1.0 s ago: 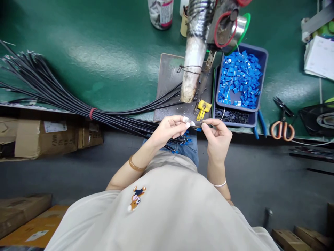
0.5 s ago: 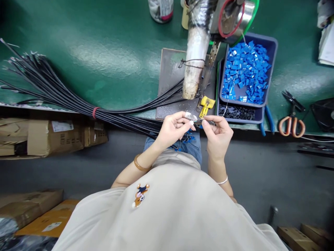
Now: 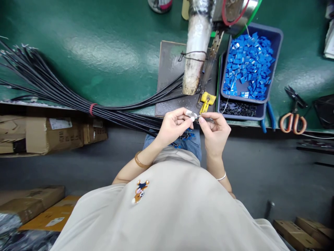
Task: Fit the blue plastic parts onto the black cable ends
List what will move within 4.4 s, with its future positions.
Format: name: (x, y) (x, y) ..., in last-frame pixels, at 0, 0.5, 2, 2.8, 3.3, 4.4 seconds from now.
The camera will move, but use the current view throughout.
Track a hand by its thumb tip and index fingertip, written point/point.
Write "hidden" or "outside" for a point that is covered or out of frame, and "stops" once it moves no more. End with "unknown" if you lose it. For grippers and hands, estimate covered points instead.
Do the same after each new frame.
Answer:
left hand: (197, 119)/(193, 120) (197, 120)/(194, 121) (193, 123)/(191, 118) (199, 120)/(194, 119) (197, 121)/(192, 121) (193, 126)/(191, 123)
right hand: (200, 118)/(202, 116) (200, 118)/(202, 116) (193, 125)/(188, 121) (199, 121)/(198, 120) (197, 120)/(198, 123) (202, 124)/(197, 119)

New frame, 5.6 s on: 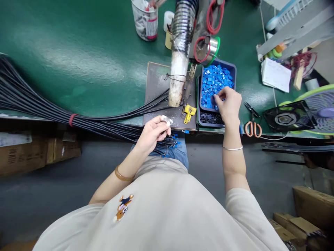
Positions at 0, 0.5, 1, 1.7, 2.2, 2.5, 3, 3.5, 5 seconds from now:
black cable with exposed wires: (163, 129) (168, 128) (173, 125) (173, 124) (173, 120) (173, 118) (172, 117) (172, 119) (172, 125)
small blue plastic part: hidden (222, 99) (186, 121) (185, 122) (184, 118) (184, 116) (183, 115) (183, 117) (183, 124)
left hand: (172, 124)/(167, 124) (177, 123)/(173, 124) (183, 125)/(178, 125) (183, 123)/(179, 125) (183, 120)/(177, 124) (184, 118)/(179, 121) (183, 116)/(179, 119) (181, 119)/(178, 121) (181, 126)/(177, 126)
right hand: (215, 96)/(217, 98) (219, 99)/(222, 101) (187, 127)/(186, 127) (189, 127)/(190, 126) (185, 125)/(186, 127) (186, 123)/(186, 125) (185, 120)/(185, 123) (185, 124)/(185, 126) (184, 127)/(183, 125)

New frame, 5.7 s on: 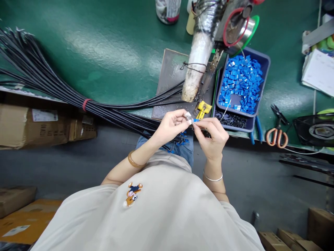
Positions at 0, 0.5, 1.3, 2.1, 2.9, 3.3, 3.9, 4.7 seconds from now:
black cable with exposed wires: (183, 121) (183, 122) (184, 121) (186, 113) (183, 115) (183, 119) stops
small blue plastic part: (196, 121) (195, 122) (196, 120) (197, 113) (195, 116) (194, 121) stops
left hand: (194, 123)/(189, 123) (194, 126)/(190, 126) (195, 122)/(190, 123) (197, 115)/(192, 115) (193, 118)/(190, 116) (191, 121)/(189, 119) stops
right hand: (196, 125)/(195, 126) (197, 119)/(200, 122) (213, 120)/(211, 117) (198, 119)/(197, 121) (198, 122)/(198, 123) (195, 126)/(196, 127) (196, 122)/(196, 124) (200, 122)/(198, 120)

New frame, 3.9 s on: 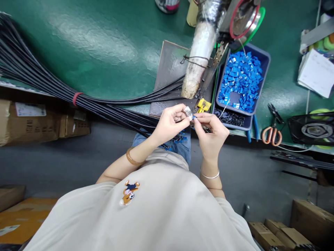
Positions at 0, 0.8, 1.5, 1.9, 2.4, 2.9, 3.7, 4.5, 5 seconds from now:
small blue plastic part: (194, 119) (195, 118) (194, 116) (195, 115) (196, 111) (197, 111) (195, 120) (193, 119) (195, 114)
left hand: (191, 120)/(189, 120) (189, 121)/(188, 118) (189, 120)/(187, 118) (191, 118)/(189, 116) (193, 114)/(189, 114) (193, 112)/(189, 114) (192, 120)/(188, 120) (191, 120)/(190, 120) (191, 115)/(190, 119)
right hand: (196, 120)/(195, 122) (199, 120)/(198, 118) (225, 126)/(235, 116) (197, 119)/(199, 122) (199, 118)/(199, 122) (199, 116)/(198, 121) (201, 118)/(199, 118) (196, 120)/(196, 121) (197, 117)/(197, 121)

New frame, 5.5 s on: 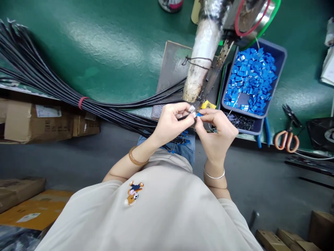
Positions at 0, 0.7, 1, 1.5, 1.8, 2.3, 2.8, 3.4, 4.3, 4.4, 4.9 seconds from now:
black cable with exposed wires: (184, 116) (185, 126) (186, 133) (182, 137) (178, 129) (181, 128) (181, 129) (179, 129) (177, 132) (178, 131) (180, 126)
small blue plastic part: (199, 114) (199, 124) (205, 146) (198, 132) (197, 128) (198, 126) (197, 129) (198, 126) (196, 132) (197, 130) (199, 125)
left hand: (195, 116)/(193, 121) (194, 127)/(191, 121) (191, 143)/(188, 144) (193, 141)/(187, 140) (194, 131)/(185, 133) (197, 130)/(187, 131) (197, 134)/(188, 132) (194, 132)/(187, 131) (192, 136)/(190, 136) (193, 135)/(191, 135) (194, 129)/(191, 130)
right hand: (200, 120)/(198, 123) (201, 124)/(200, 126) (241, 140)/(241, 142) (200, 131)/(198, 134) (202, 128)/(201, 125) (196, 131)/(193, 128) (197, 131)/(193, 130) (203, 127)/(201, 124) (207, 127)/(207, 129) (201, 128)/(201, 127) (205, 124)/(202, 126)

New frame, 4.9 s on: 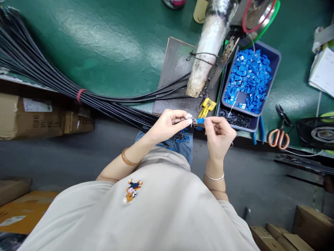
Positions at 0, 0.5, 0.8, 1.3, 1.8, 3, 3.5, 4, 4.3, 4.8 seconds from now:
black cable with exposed wires: (182, 121) (182, 121) (182, 121) (184, 113) (183, 110) (185, 112) (182, 120) (181, 119) (184, 114) (185, 112)
small blue plastic part: (200, 121) (199, 120) (201, 120) (201, 110) (202, 107) (201, 110) (200, 121) (200, 118) (199, 114) (201, 111)
left hand: (196, 124)/(192, 125) (196, 123)/(190, 125) (198, 124)/(189, 125) (200, 112)/(197, 114) (199, 109)/(197, 112) (198, 112)/(195, 114) (198, 121)/(193, 122) (195, 119)/(193, 123) (197, 114)/(192, 119) (197, 110)/(195, 116)
right hand: (206, 119)/(203, 122) (209, 129)/(209, 118) (207, 127)/(208, 125) (202, 121)/(204, 123) (202, 118)/(204, 121) (202, 118)/(202, 119) (204, 120)/(204, 121) (203, 123)/(202, 122) (201, 119)/(200, 119) (202, 117)/(202, 116)

